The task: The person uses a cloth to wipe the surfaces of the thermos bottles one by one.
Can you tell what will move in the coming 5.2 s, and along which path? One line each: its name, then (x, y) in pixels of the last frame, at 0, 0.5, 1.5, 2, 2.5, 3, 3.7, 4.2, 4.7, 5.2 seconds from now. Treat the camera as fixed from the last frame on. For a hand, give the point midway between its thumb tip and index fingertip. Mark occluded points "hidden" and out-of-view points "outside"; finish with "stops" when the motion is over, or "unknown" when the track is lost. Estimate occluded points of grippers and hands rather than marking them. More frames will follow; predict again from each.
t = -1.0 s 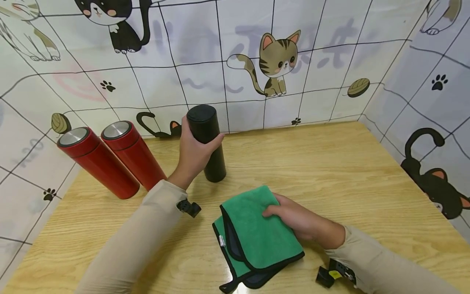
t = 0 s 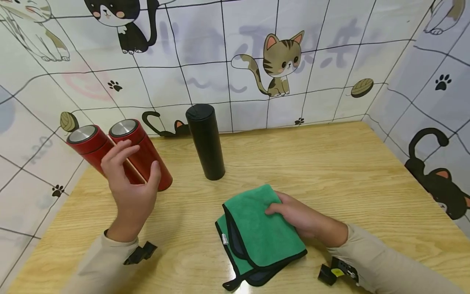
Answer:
red thermos bottle: (144, 155) (144, 155) (163, 164) (194, 180) (228, 194) (246, 198) (247, 201) (246, 204) (245, 203) (242, 200)
green cloth with black trim: (261, 231) (261, 231) (269, 218) (277, 197) (275, 175) (276, 174) (274, 177) (274, 192) (277, 182) (273, 194)
left hand: (149, 154) (133, 135) (152, 142) (187, 162) (227, 178) (247, 184) (249, 189) (250, 194) (249, 193) (247, 190)
right hand: (263, 204) (264, 205) (272, 193) (284, 173) (283, 151) (277, 154) (266, 172) (262, 184) (271, 174) (263, 184)

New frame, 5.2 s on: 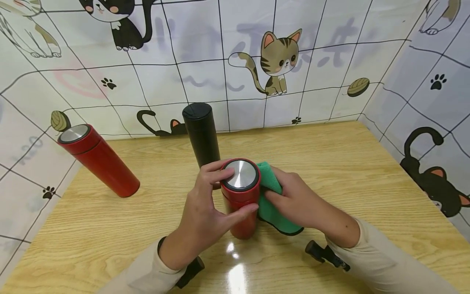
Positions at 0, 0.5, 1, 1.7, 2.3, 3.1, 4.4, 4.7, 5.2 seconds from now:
right hand: (262, 183) (264, 177) (263, 177) (265, 173) (263, 175) (264, 173) (260, 182) stops

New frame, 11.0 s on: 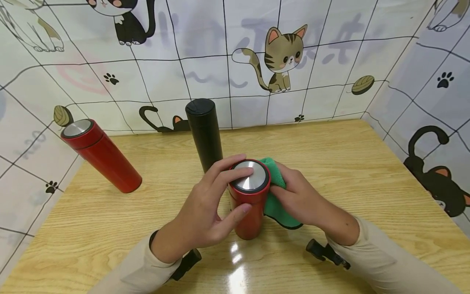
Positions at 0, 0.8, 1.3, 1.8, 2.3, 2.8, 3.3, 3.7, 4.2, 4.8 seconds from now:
red thermos bottle: (249, 201) (250, 203) (249, 202) (249, 202) (244, 203) (242, 200) (239, 198) stops
green cloth with black trim: (277, 187) (276, 191) (277, 179) (278, 169) (265, 169) (259, 176) (260, 179) (262, 175) (263, 174) (258, 172)
right hand: (261, 176) (258, 180) (274, 163) (282, 160) (278, 169) (278, 179) (275, 185) (278, 180) (280, 177) (272, 181)

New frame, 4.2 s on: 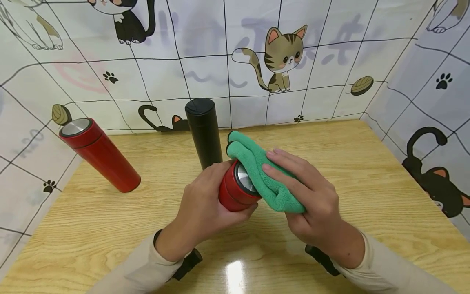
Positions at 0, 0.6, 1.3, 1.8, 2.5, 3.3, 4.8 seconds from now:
red thermos bottle: (237, 194) (238, 196) (228, 192) (217, 196) (212, 197) (163, 161) (176, 143)
green cloth with black trim: (263, 174) (259, 172) (270, 192) (267, 196) (267, 211) (256, 212) (255, 218)
left hand: (249, 185) (250, 187) (242, 180) (228, 188) (220, 185) (172, 150) (179, 129)
right hand: (280, 177) (272, 181) (270, 173) (265, 174) (260, 188) (258, 185) (255, 191)

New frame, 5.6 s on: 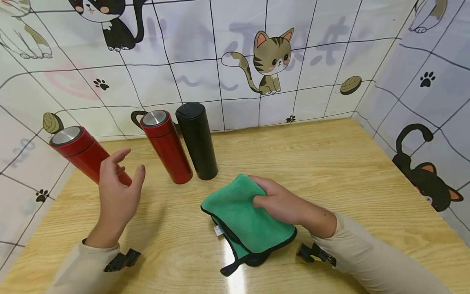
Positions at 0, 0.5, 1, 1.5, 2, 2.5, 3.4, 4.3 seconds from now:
red thermos bottle: (92, 162) (92, 162) (92, 162) (94, 162) (98, 167) (118, 171) (207, 196) (243, 203)
green cloth with black trim: (248, 219) (247, 218) (247, 219) (247, 221) (248, 219) (252, 208) (260, 193) (266, 171)
left hand: (136, 157) (58, 167) (71, 154) (87, 149) (92, 153) (114, 161) (211, 188) (251, 191)
right hand: (247, 192) (246, 193) (246, 194) (246, 194) (247, 192) (253, 183) (263, 168) (273, 155)

